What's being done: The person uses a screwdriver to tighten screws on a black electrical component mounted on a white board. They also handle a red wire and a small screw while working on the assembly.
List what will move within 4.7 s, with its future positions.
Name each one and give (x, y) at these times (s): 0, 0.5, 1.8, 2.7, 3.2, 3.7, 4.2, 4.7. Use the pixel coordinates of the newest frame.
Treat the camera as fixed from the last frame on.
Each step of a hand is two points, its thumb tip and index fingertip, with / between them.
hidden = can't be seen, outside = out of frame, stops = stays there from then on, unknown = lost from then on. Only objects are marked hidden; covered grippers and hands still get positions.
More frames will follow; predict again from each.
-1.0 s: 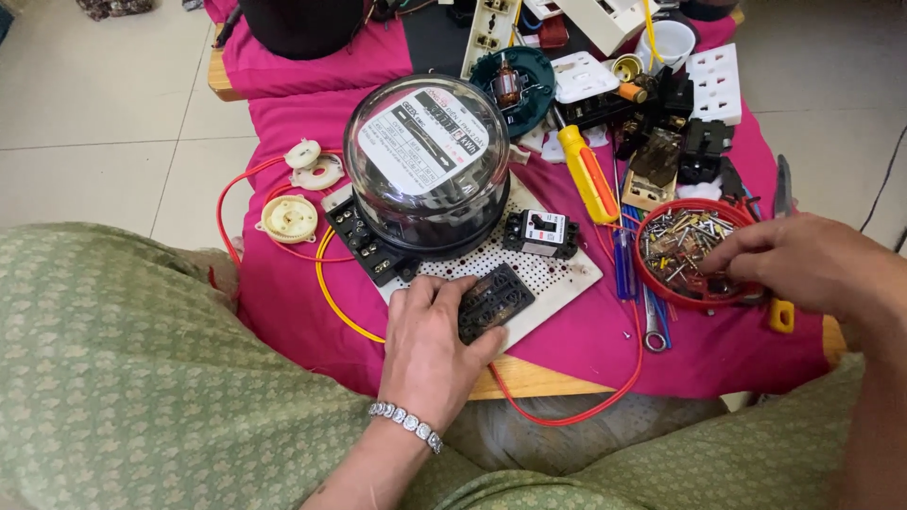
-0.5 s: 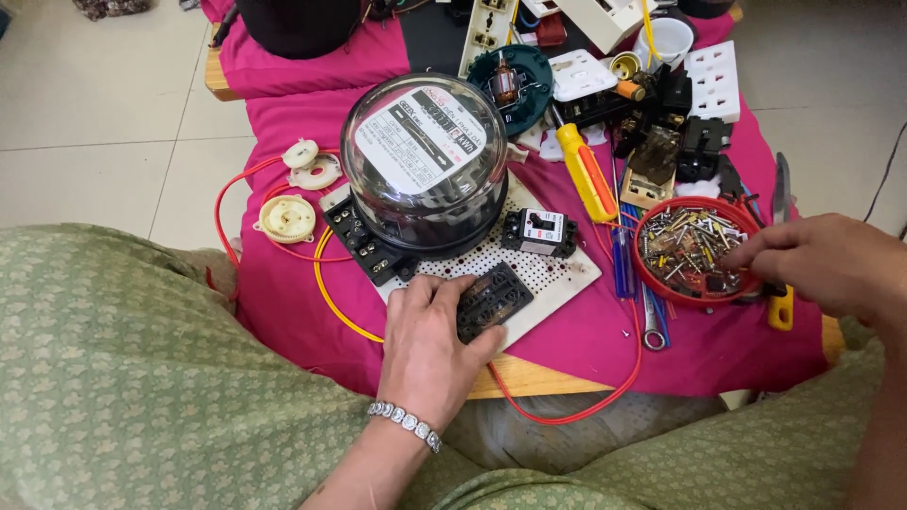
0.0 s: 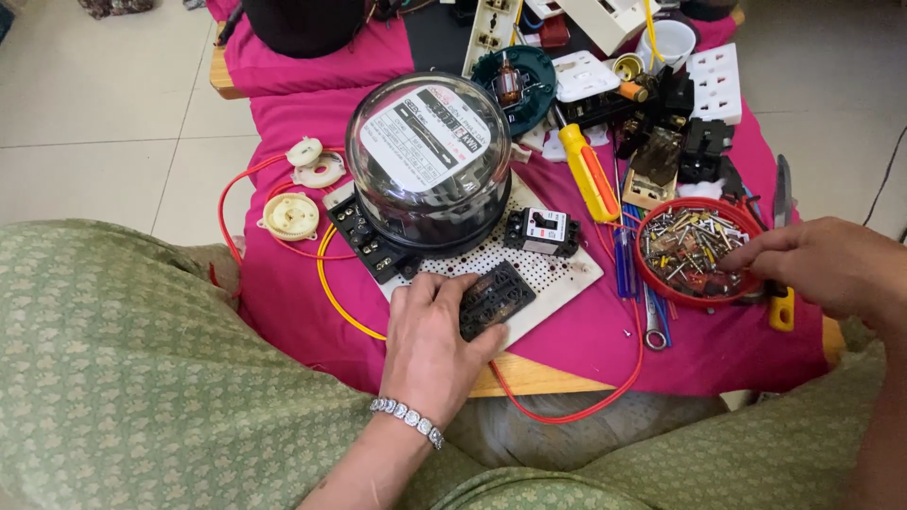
small dark screw: hidden hidden hidden (706, 223) (605, 208) (496, 265) (500, 263) (503, 262)
screwdriver with thin metal shaft: hidden hidden hidden (841, 325) (735, 337) hidden hidden hidden
left hand: (495, 330)/(472, 279) (495, 333)/(471, 279) (497, 333)/(473, 281) (497, 333)/(471, 279) (498, 334)/(454, 274) (444, 307)/(447, 285) (488, 340)/(463, 282) (482, 333)/(460, 279)
right hand: (762, 263)/(738, 271) (755, 257)/(723, 256) (706, 283)/(734, 284) (735, 214)/(710, 217) (633, 211)/(616, 200) (513, 274)/(500, 264) (519, 274)/(505, 261) (521, 269)/(513, 259)

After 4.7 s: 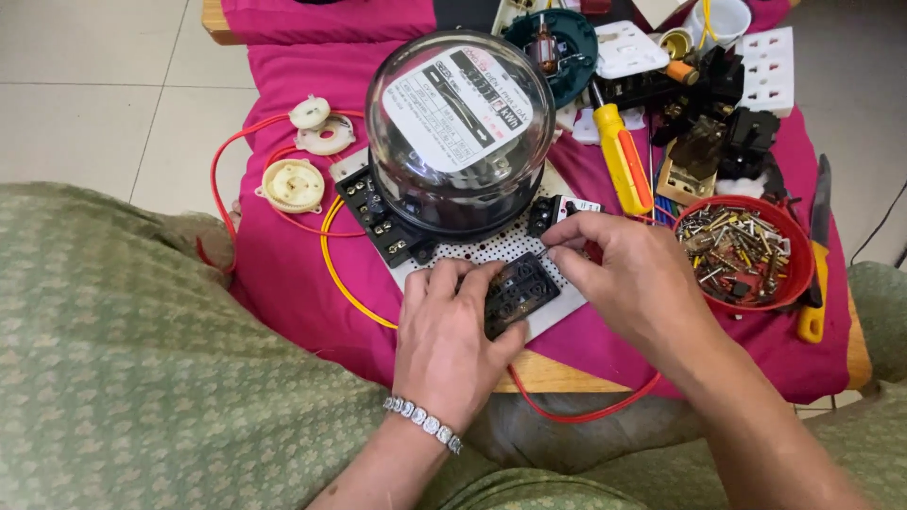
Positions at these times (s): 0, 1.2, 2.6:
small dark screw: (544, 251) (526, 262) (534, 267)
left hand: (516, 326)/(495, 266) (512, 328)/(491, 267) (550, 312)/(535, 257)
right hand: (565, 260)/(555, 248) (544, 264)/(548, 257) (554, 274)/(549, 265)

